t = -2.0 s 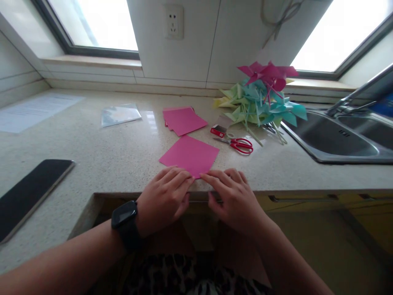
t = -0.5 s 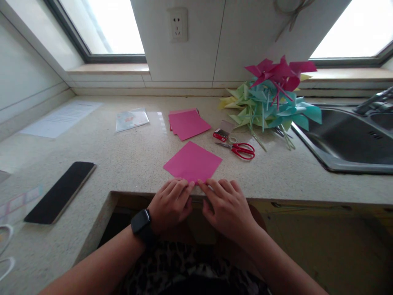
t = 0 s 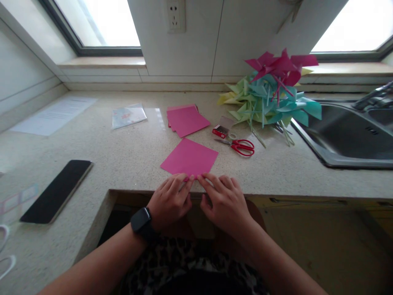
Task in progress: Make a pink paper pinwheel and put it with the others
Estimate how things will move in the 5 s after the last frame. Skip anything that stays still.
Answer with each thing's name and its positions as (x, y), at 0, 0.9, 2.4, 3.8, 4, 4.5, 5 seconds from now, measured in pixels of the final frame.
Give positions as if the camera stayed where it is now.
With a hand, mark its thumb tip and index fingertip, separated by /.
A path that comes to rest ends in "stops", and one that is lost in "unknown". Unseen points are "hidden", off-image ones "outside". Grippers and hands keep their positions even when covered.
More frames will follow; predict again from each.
pink paper sheet: (189, 158) (191, 156) (190, 156) (190, 157) (193, 157) (199, 160) (199, 160)
left hand: (187, 193)/(195, 178) (190, 193)/(196, 173) (190, 193)/(195, 174) (190, 194)/(195, 172) (192, 195)/(196, 174) (196, 195)/(199, 179) (197, 195)/(201, 177)

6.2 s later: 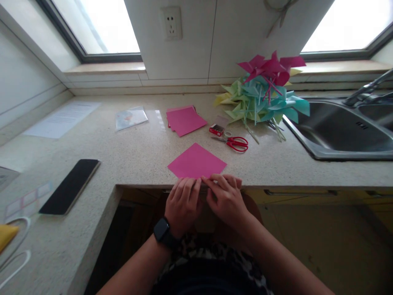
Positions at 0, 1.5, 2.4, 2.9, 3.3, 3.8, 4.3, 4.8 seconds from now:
pink paper sheet: (197, 163) (202, 163) (206, 160) (208, 158) (211, 154) (206, 160) stops
left hand: (197, 195)/(201, 180) (199, 193)/(205, 176) (199, 189)/(207, 173) (206, 188)/(212, 169) (212, 188)/(215, 167) (208, 190)/(212, 172) (210, 192)/(211, 174) (209, 188)/(212, 172)
right hand: (209, 190)/(202, 180) (229, 166)/(226, 153) (223, 177)/(218, 159) (223, 176)/(217, 161) (224, 178)/(216, 172) (224, 182)/(214, 177) (224, 180)/(214, 176) (224, 180)/(213, 172)

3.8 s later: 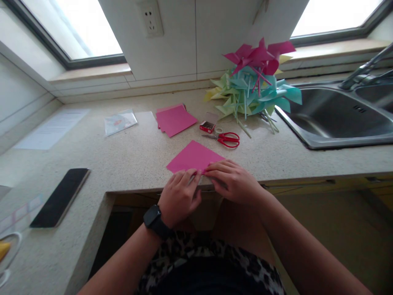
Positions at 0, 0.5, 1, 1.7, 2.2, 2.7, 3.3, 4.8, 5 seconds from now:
pink paper sheet: (195, 159) (194, 159) (195, 158) (195, 156) (195, 156) (195, 155) (195, 165) (213, 239) (215, 243)
left hand: (198, 190)/(202, 172) (202, 191)/(202, 173) (200, 188)/(202, 172) (200, 187)/(203, 168) (202, 187)/(203, 167) (206, 187)/(204, 165) (200, 188)/(202, 179) (199, 237)/(208, 236) (200, 237)/(207, 236)
right hand: (213, 181)/(204, 176) (214, 179)/(204, 176) (214, 178)/(203, 172) (214, 178)/(203, 169) (214, 178)/(202, 166) (212, 179)/(204, 168) (207, 186)/(207, 180) (221, 221)/(219, 204) (220, 221)/(219, 203)

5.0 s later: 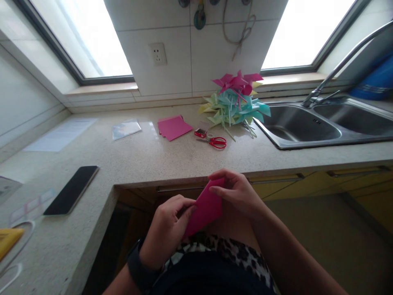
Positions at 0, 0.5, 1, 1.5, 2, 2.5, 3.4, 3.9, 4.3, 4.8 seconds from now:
pink paper sheet: (206, 208) (210, 222) (203, 220) (182, 203) (183, 188) (182, 183) stops
left hand: (195, 207)/(200, 207) (196, 208)/(196, 210) (194, 206)/(195, 209) (189, 199)/(194, 197) (194, 208)/(190, 199) (193, 197)/(189, 193) (193, 192)/(190, 190) (193, 195)/(190, 199) (190, 192)/(193, 192) (190, 194)/(194, 196)
right hand: (209, 190)/(209, 180) (205, 188)/(200, 187) (191, 195)/(190, 197) (194, 186)/(196, 192) (194, 178)/(194, 183) (192, 175)/(195, 179) (189, 174)/(188, 178) (187, 174)/(190, 177) (187, 174)/(193, 179) (188, 174)/(188, 182)

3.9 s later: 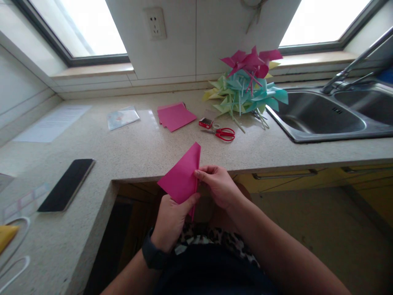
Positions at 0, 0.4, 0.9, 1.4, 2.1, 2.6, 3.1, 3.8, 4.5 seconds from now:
left hand: (199, 195)/(195, 197) (196, 192)/(199, 190) (196, 194)/(199, 194) (196, 193)/(191, 194) (196, 191)/(193, 190) (194, 191)/(194, 188) (197, 194)/(196, 201) (193, 192)/(192, 192) (191, 192)/(194, 193)
right hand: (193, 172)/(196, 174) (193, 171)/(199, 176) (195, 172)/(194, 180) (192, 173)/(195, 176) (190, 176)/(194, 180) (190, 179)/(189, 183) (188, 179)/(193, 183) (187, 180)/(189, 181) (185, 181)/(186, 188)

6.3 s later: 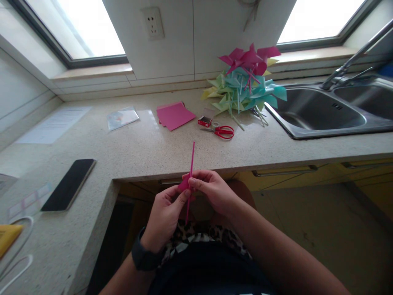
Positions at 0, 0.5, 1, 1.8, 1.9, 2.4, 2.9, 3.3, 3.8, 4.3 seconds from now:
pink paper sheet: (189, 182) (188, 180) (189, 181) (187, 180) (187, 179) (191, 178) (194, 180) (198, 183) (200, 189) (194, 188)
left hand: (192, 191)/(194, 188) (190, 189)/(190, 184) (193, 191)/(194, 188) (189, 188)/(190, 188) (189, 188)/(191, 187) (193, 191)/(191, 187) (193, 190)/(195, 197) (196, 196)/(199, 202) (199, 196)/(201, 201) (196, 193)/(196, 198)
right hand: (187, 180)/(184, 179) (186, 181)/(187, 180) (186, 179)/(192, 181) (186, 181)/(182, 178) (186, 180)/(183, 179) (188, 178)/(188, 177) (191, 180)/(190, 179) (197, 186)/(194, 180) (200, 190)/(197, 188) (195, 187)/(194, 185)

